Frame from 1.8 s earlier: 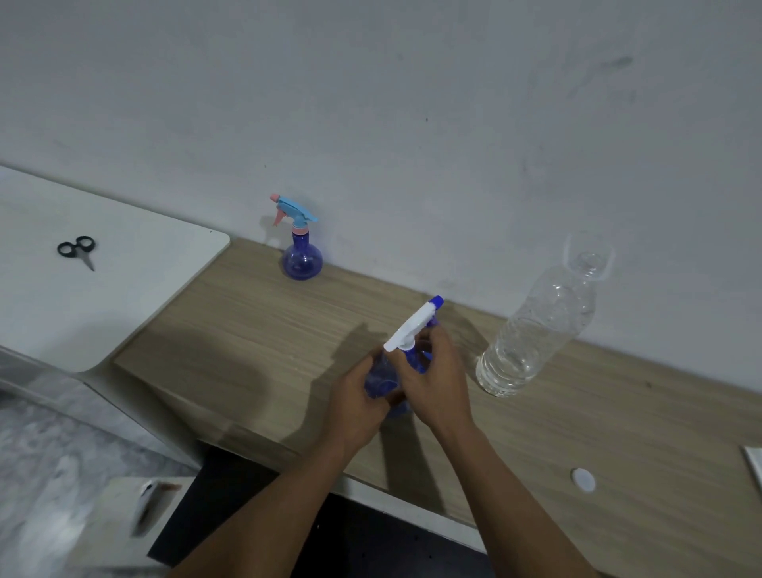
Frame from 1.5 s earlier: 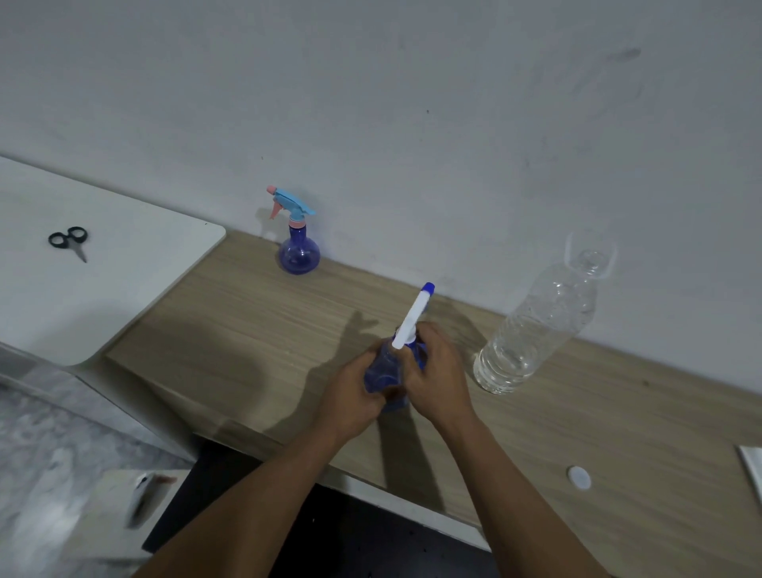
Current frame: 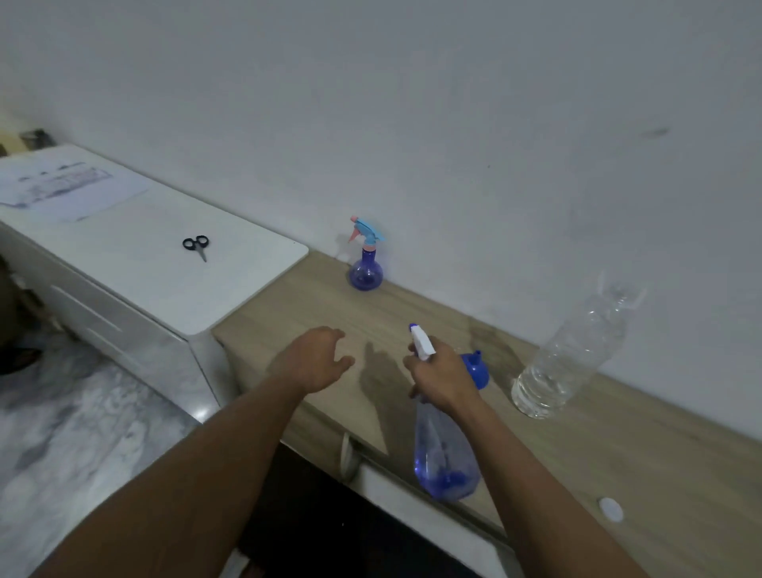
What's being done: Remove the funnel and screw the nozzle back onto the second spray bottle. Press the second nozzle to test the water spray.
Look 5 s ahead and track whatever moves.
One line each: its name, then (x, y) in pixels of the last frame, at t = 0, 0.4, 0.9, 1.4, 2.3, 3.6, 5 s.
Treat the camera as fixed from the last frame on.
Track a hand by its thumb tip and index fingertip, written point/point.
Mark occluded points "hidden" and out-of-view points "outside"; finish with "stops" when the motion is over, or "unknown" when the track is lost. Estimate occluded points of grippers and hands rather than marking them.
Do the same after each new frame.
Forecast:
blue spray bottle with white nozzle: (441, 435) (434, 491) (445, 510) (455, 506) (388, 360) (413, 274) (424, 279)
left hand: (354, 354)/(342, 328) (319, 351)/(308, 325) (317, 357)/(308, 330) (317, 358)/(310, 331) (341, 343)/(349, 315) (409, 300)/(406, 271) (561, 373)/(547, 318)
right hand: (411, 360)/(409, 356) (383, 390)/(390, 398) (385, 402)/(399, 420) (390, 398)/(405, 419) (393, 307)/(396, 305) (423, 250)/(436, 229) (598, 488)/(613, 476)

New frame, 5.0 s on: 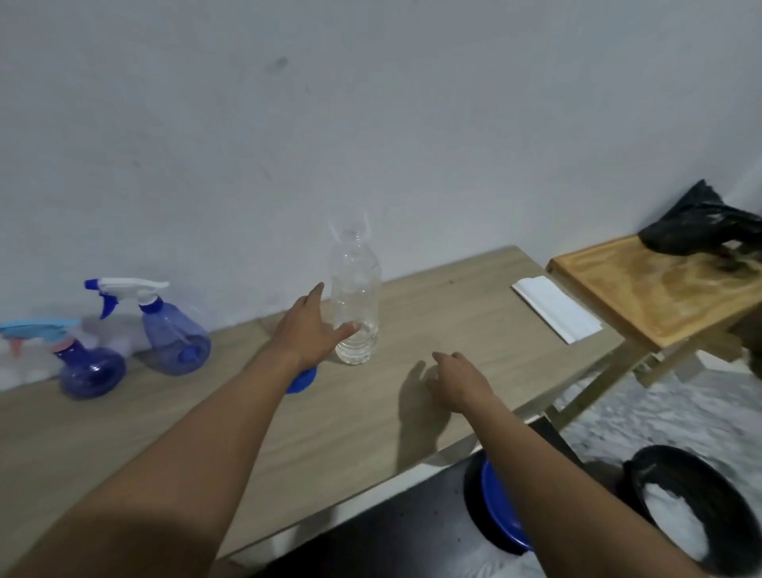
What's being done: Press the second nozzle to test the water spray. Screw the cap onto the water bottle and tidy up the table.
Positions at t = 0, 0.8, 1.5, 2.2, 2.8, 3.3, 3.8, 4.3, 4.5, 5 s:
blue funnel: (302, 379) (302, 379) (302, 379) (302, 379) (302, 379) (302, 379) (303, 353) (274, 338) (257, 330) (253, 322)
clear plastic water bottle: (355, 296) (360, 294) (356, 293) (354, 294) (355, 293) (356, 290) (354, 290) (309, 278) (292, 265) (295, 264)
white bottle cap: hidden (392, 232) (352, 227) (347, 226) (351, 225) (351, 226) (348, 228) (295, 212) (275, 203) (282, 200)
left hand: (360, 321)/(319, 281) (390, 309)/(335, 275) (378, 304)/(331, 277) (377, 302)/(329, 276) (376, 299)/(330, 274) (382, 299)/(332, 280) (317, 350)/(285, 326) (284, 346)/(260, 333) (267, 337)/(246, 326) (272, 332)/(252, 324)
right hand: (435, 373)/(436, 354) (392, 237)/(379, 222) (341, 233)/(353, 227) (339, 232)/(344, 225) (342, 229)/(345, 228) (332, 256)/(350, 208) (342, 322)/(383, 256) (305, 307)/(335, 244) (287, 295)/(317, 236) (300, 292)/(334, 236)

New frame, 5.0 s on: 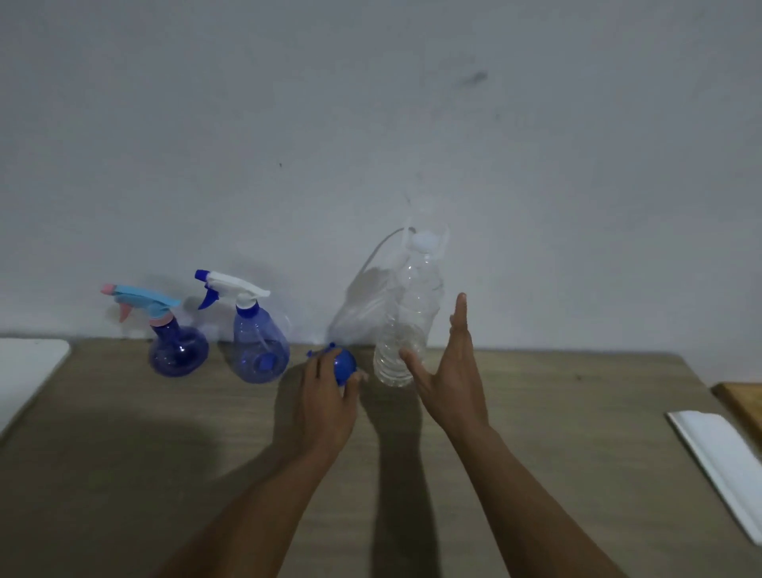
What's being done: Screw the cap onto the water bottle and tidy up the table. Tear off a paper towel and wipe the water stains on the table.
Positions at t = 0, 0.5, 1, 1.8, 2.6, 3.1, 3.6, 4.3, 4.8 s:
white paper towel sheet: (724, 465) (724, 465) (724, 465) (712, 464) (723, 468) (730, 467) (732, 472) (759, 436) (760, 379)
left hand: (356, 378)/(338, 358) (551, 416)/(549, 383) (724, 460)/(726, 436) (725, 475)/(733, 444) (719, 478)/(726, 426) (708, 466)/(728, 404) (703, 453)/(717, 425) outside outside
right hand: (402, 347)/(465, 295) (595, 441)/(610, 424) outside outside outside outside outside outside outside

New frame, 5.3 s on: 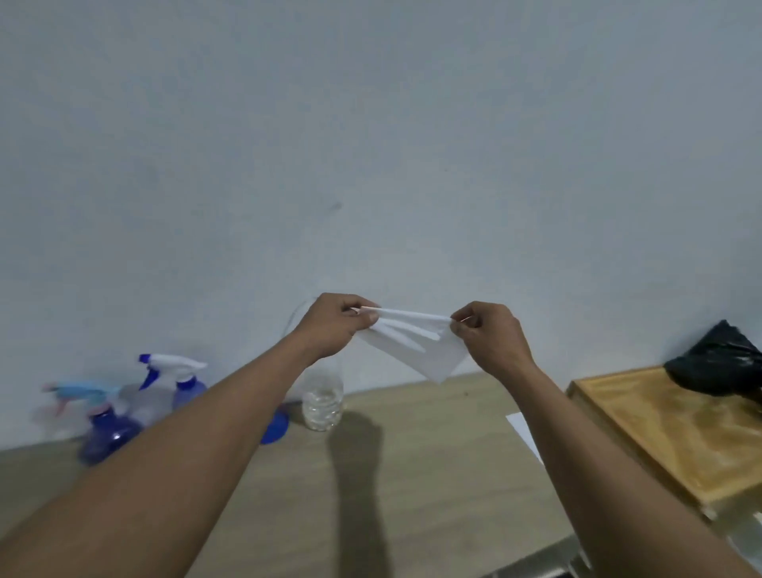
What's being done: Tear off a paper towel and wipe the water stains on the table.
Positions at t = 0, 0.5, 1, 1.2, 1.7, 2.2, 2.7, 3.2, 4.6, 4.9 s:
white paper towel sheet: (412, 340) (151, 437) (59, 562) (67, 542) (61, 536) (169, 508) (288, 480) (342, 490) outside outside
left hand: (375, 317)/(380, 315) (96, 431)/(92, 442) (16, 525)/(6, 537) (18, 506)/(20, 491) (34, 545)/(54, 501) (154, 521)/(154, 480) (276, 494)/(275, 460) (330, 510)/(325, 474) outside outside
right hand: (457, 323)/(451, 323) (204, 406)/(198, 410) (129, 499)/(120, 504) (123, 491)/(129, 477) (70, 533)/(101, 487) (172, 517)/(196, 470) (295, 485)/(306, 447) (351, 500)/(358, 463) outside outside

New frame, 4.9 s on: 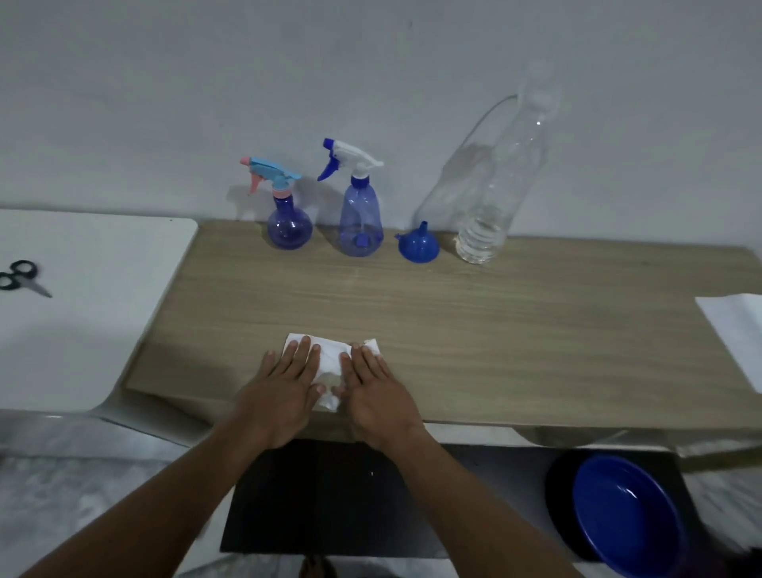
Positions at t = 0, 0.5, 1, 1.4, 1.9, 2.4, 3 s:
white paper towel sheet: (331, 368) (503, 365) (571, 391) (597, 411) outside outside outside
left hand: (320, 383)/(313, 343) (496, 381)/(481, 344) (557, 403)/(550, 369) (590, 406)/(589, 407) outside outside outside
right hand: (346, 385)/(348, 345) (524, 381)/(519, 346) (601, 416)/(585, 383) (634, 423)/(616, 414) outside outside outside

